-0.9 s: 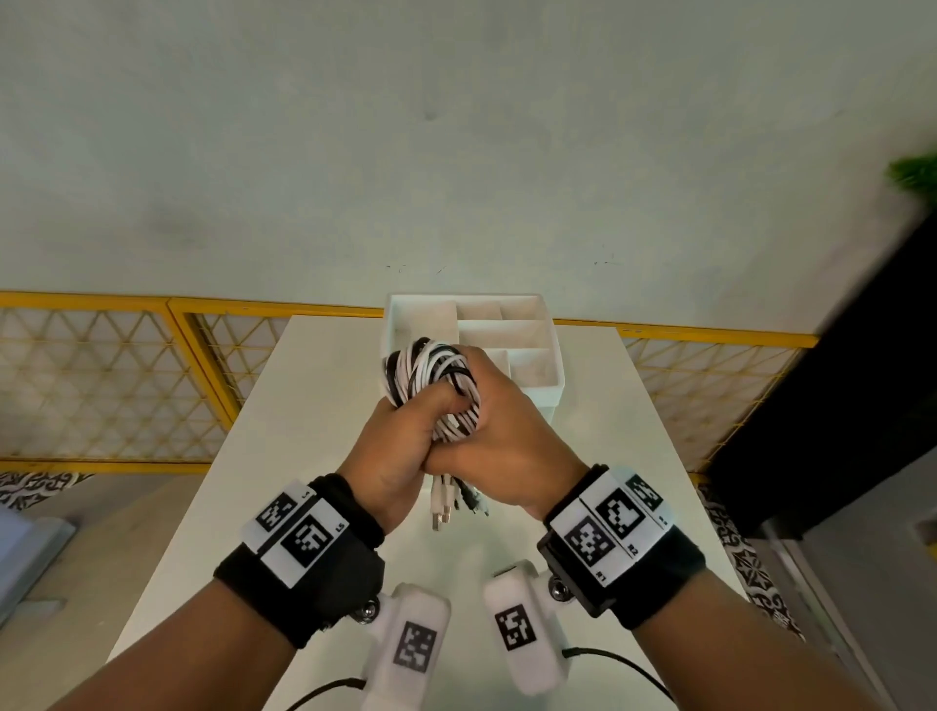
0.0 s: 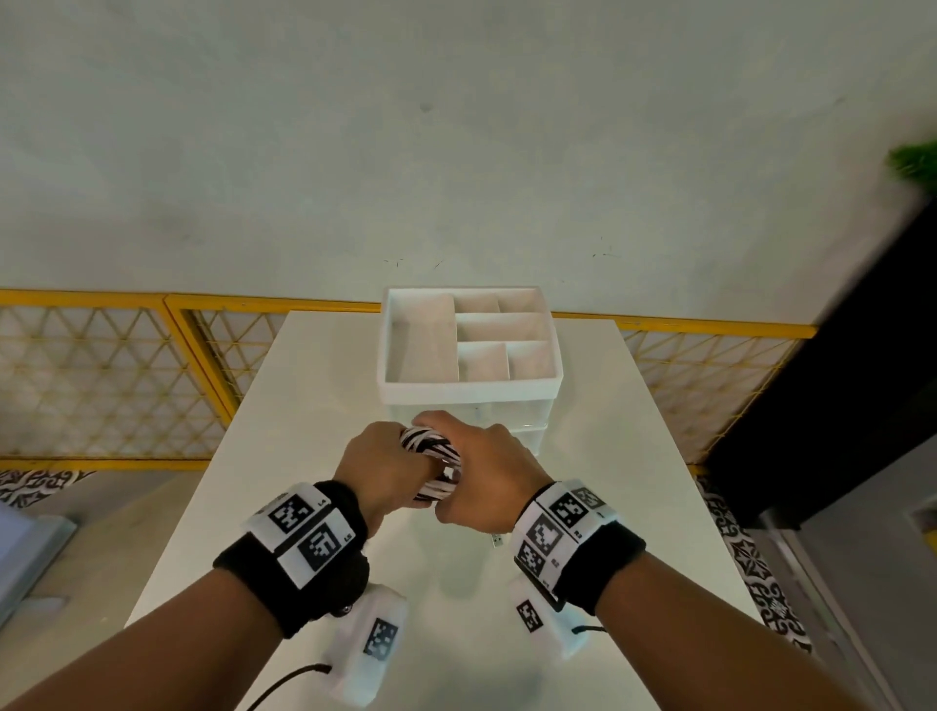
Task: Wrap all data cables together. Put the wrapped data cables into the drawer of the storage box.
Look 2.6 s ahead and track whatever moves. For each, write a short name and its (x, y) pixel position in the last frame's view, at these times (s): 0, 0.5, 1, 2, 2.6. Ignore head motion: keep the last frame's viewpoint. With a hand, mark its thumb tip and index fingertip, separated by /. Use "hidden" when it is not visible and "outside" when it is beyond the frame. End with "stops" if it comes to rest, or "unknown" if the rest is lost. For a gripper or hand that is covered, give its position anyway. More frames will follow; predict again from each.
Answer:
bundle of black and white data cables: (432, 462) (443, 497) (462, 487) (479, 451) (456, 482)
left hand: (434, 469)/(441, 462) (462, 485)/(460, 493) (470, 483)/(469, 484) (476, 506)/(472, 528) (458, 490)/(461, 488)
right hand: (434, 507)/(409, 416) (465, 526)/(431, 466) (474, 514)/(467, 465) (496, 485)/(472, 421) (462, 509)/(433, 465)

